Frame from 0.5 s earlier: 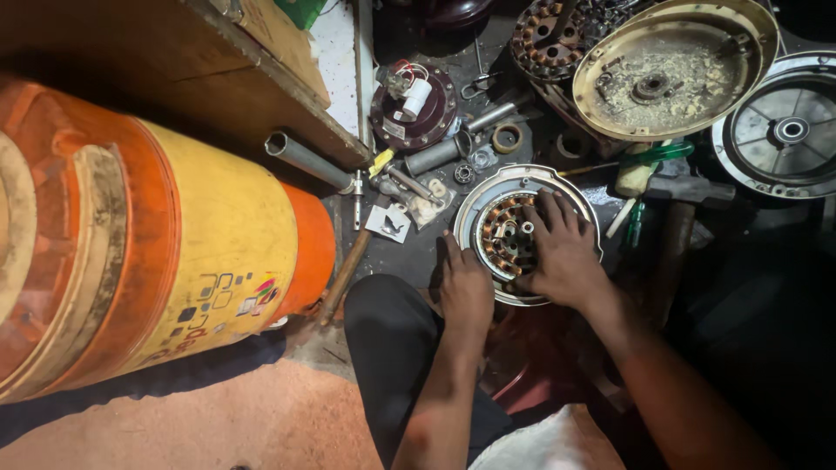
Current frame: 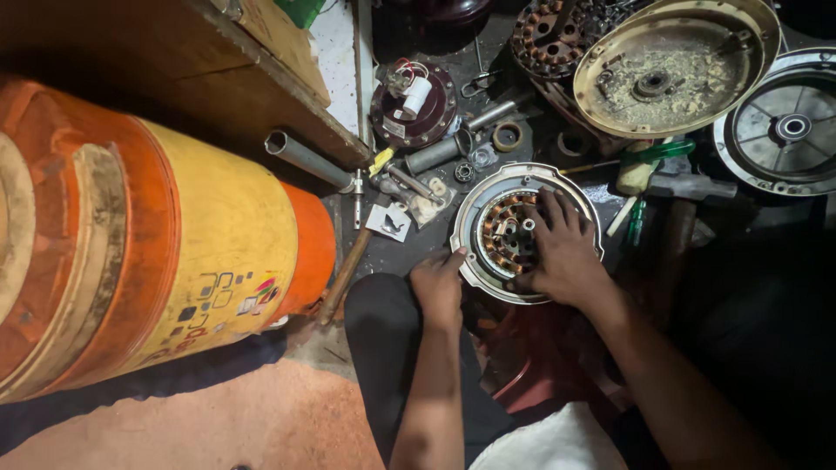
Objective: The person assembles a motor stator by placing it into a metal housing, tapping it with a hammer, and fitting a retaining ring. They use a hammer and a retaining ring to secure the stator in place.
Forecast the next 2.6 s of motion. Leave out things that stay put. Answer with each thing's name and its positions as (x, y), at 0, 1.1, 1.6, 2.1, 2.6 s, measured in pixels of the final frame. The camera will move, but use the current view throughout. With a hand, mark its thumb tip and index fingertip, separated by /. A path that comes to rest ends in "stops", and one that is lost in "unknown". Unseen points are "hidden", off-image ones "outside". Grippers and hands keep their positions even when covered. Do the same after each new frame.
left hand: (464, 251)/(458, 251) (459, 246)/(456, 246) (458, 244)/(455, 242) (448, 223)/(442, 212) (463, 237)/(457, 224)
right hand: (517, 282)/(528, 204) (520, 240)/(513, 218) (520, 246)/(532, 206) (584, 218)/(603, 189) (750, 198)/(779, 149)

